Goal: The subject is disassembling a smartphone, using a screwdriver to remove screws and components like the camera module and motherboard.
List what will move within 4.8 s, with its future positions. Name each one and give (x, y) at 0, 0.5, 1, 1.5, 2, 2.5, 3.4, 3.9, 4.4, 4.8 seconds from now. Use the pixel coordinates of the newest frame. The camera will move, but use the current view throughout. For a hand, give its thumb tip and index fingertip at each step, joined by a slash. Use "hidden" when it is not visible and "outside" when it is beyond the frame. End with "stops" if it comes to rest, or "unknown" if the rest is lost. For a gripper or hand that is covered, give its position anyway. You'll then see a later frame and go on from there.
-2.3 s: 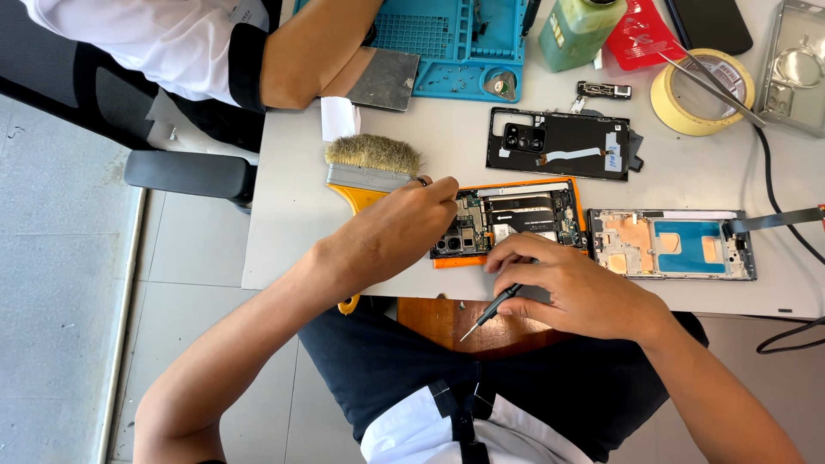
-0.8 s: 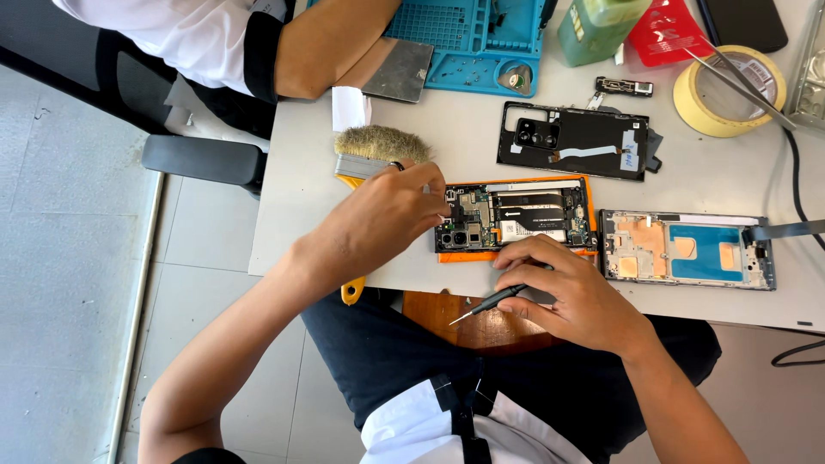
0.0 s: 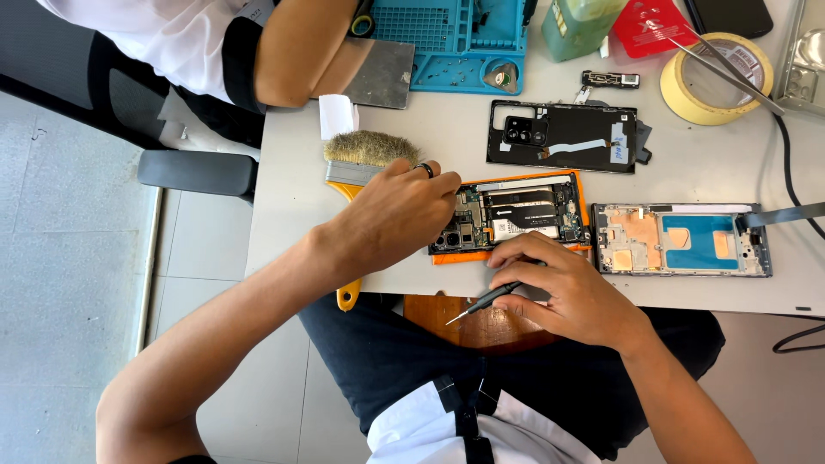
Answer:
black precision screwdriver: (486, 300) (486, 299) (486, 298) (487, 296) (484, 296) (486, 296) (594, 174) (630, 150) (635, 158) (630, 162)
left hand: (430, 213)/(432, 216) (426, 211)/(429, 216) (417, 221)/(427, 221) (418, 226)/(429, 219) (418, 100)/(440, 99) (422, 66)/(438, 50) (447, 254)/(444, 167) stops
right hand: (491, 300)/(491, 291) (494, 298)/(491, 290) (491, 298)/(491, 289) (492, 295)/(489, 287) (494, 298)/(490, 287) (494, 298)/(491, 287) (615, 163)/(605, 160) (657, 136)/(647, 139) (661, 142)/(651, 149) (623, 160)/(627, 145)

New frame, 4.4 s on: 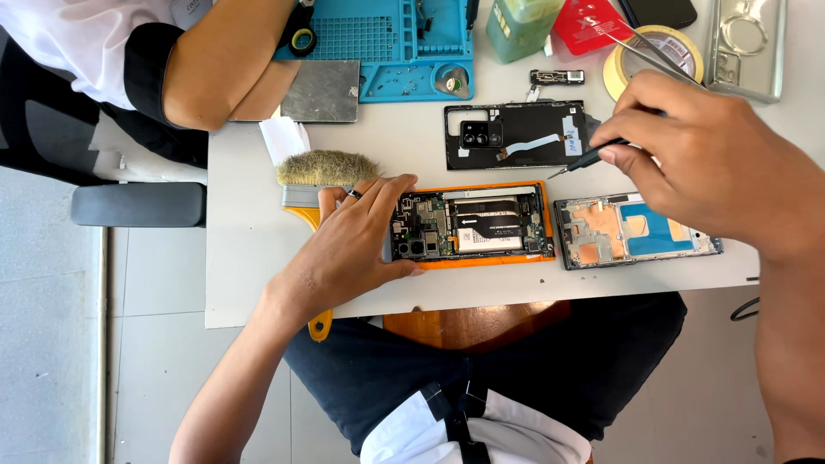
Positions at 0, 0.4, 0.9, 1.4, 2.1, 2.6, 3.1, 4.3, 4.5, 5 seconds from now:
black precision screwdriver: (592, 157) (587, 161) (566, 146) (420, 190) (392, 230) (390, 236) (377, 229) (388, 229) (386, 233) (397, 218)
opened smartphone with orange backing: (469, 224) (465, 224) (459, 226) (451, 226) (458, 226) (462, 230) (462, 220) stops
left hand: (421, 268)/(413, 186) (423, 269)/(413, 185) (429, 269)/(405, 191) (411, 280)/(397, 190) (406, 277)/(398, 187) (415, 286)/(398, 190) (407, 276)/(396, 190) (419, 276)/(395, 185) (412, 277)/(392, 194) (422, 280)/(401, 189)
right hand: (614, 140)/(606, 148) (581, 159)/(583, 145) (523, 146)/(604, 102) (391, 232)/(420, 147) (387, 257)/(360, 229) (391, 248)/(367, 218) (379, 259)/(352, 244) (386, 248)/(362, 214) (380, 271)/(355, 215) (396, 236)/(370, 201)

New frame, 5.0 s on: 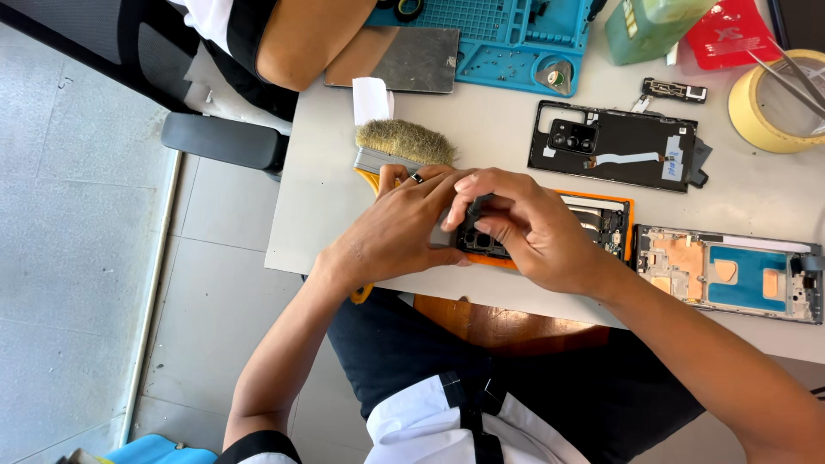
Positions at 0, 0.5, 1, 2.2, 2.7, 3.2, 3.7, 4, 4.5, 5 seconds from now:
black precision screwdriver: (477, 206) (474, 207) (509, 184) (485, 224) (502, 224) (511, 214) (501, 233) (502, 237) (498, 216) (490, 221)
left hand: (479, 273)/(480, 177) (474, 270)/(475, 176) (471, 271)/(475, 175) (454, 234)/(450, 238) (446, 235)/(442, 236) (456, 228)/(455, 224) (426, 202)/(446, 207) (443, 94)/(462, 107) (473, 48)/(481, 65) (456, 267)/(451, 220)
right hand: (470, 224)/(455, 183) (465, 225)/(455, 182) (490, 204)/(511, 141) (473, 234)/(479, 190) (470, 246)/(467, 221) (477, 246)/(483, 210) (470, 250)/(460, 237) (454, 254)/(477, 242) (464, 245)/(480, 225) (470, 230)/(479, 184)

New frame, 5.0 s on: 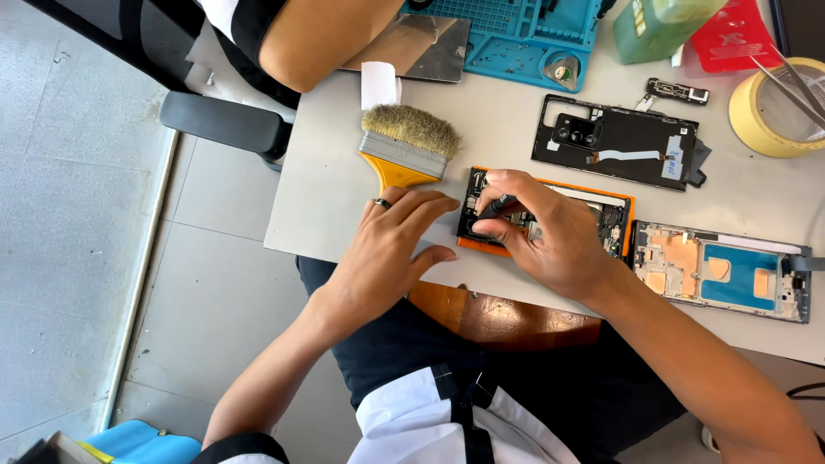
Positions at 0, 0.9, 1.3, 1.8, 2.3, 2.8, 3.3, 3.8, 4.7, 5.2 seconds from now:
black precision screwdriver: (496, 206) (494, 208) (489, 218) (487, 220) (488, 208) (488, 205) (488, 203) (488, 207) (514, 190) (584, 136)
left hand: (459, 254)/(456, 207) (470, 236)/(467, 224) (452, 243)/(460, 197) (464, 241)/(470, 168) (471, 243)/(470, 168) (472, 245)/(470, 167) (474, 244)/(469, 169) (470, 243)/(468, 168) (470, 244)/(466, 170) (504, 192)/(496, 170)
right hand: (476, 216)/(488, 169) (473, 227)/(474, 194) (461, 240)/(452, 220) (483, 220)/(460, 198) (482, 218)/(471, 186) (477, 221)/(475, 174) (475, 217)/(481, 171) (467, 236)/(473, 177) (494, 211)/(517, 143) (541, 146)/(626, 98)

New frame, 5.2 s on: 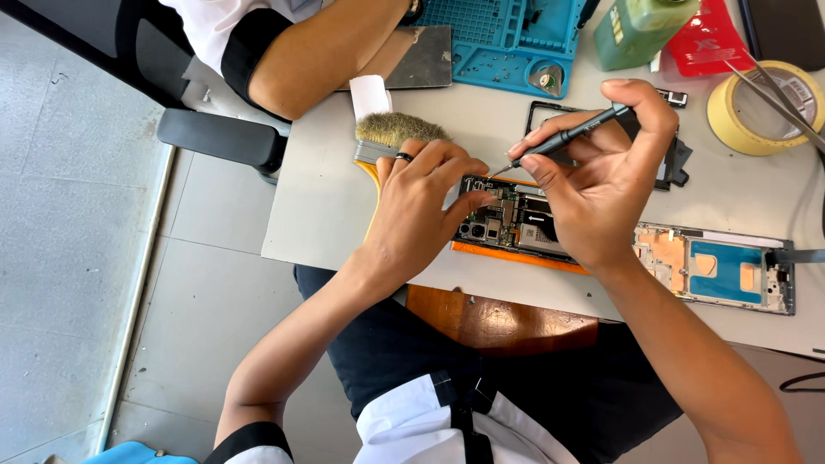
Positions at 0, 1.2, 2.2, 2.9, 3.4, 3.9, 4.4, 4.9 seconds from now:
black precision screwdriver: (565, 138) (589, 132) (529, 205) (530, 220) (524, 222) (535, 226) (524, 228) (531, 225)
left hand: (494, 195)/(485, 174) (520, 110)/(511, 91) (460, 258)/(475, 168) (450, 256)/(468, 169) stops
right hand: (525, 149)/(601, 101) (540, 145)/(630, 76) (502, 219)/(538, 171) (498, 240)/(509, 212) (502, 232)/(527, 193) (505, 241)/(522, 215) (506, 236)/(528, 201) (499, 242)/(509, 218)

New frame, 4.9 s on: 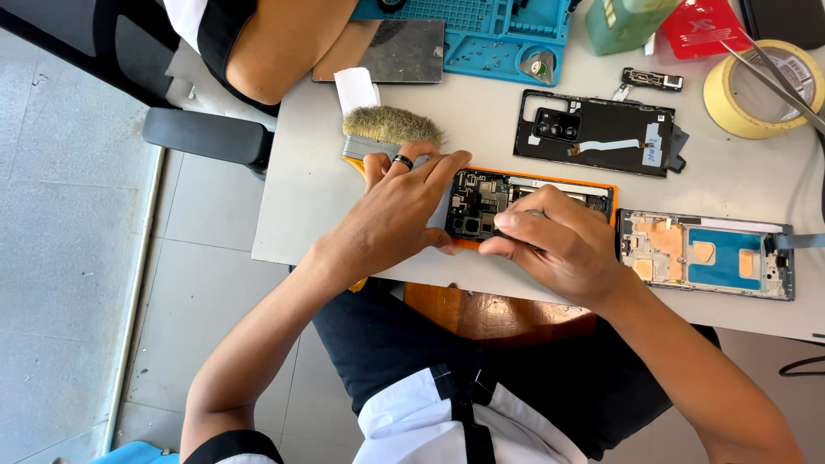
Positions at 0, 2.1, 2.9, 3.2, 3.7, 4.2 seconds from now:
opened smartphone with orange backing: (530, 214) hidden hidden (564, 229) (533, 216) (532, 213)
left hand: (446, 252)/(460, 162) outside outside (578, 144)/(597, 145) (485, 243)/(485, 229) (484, 236)/(482, 229)
right hand: (492, 238)/(502, 213) (512, 241)/(535, 252) (467, 237)/(467, 199) (507, 243)/(521, 208) (503, 233)/(508, 188) (514, 223)/(518, 188)

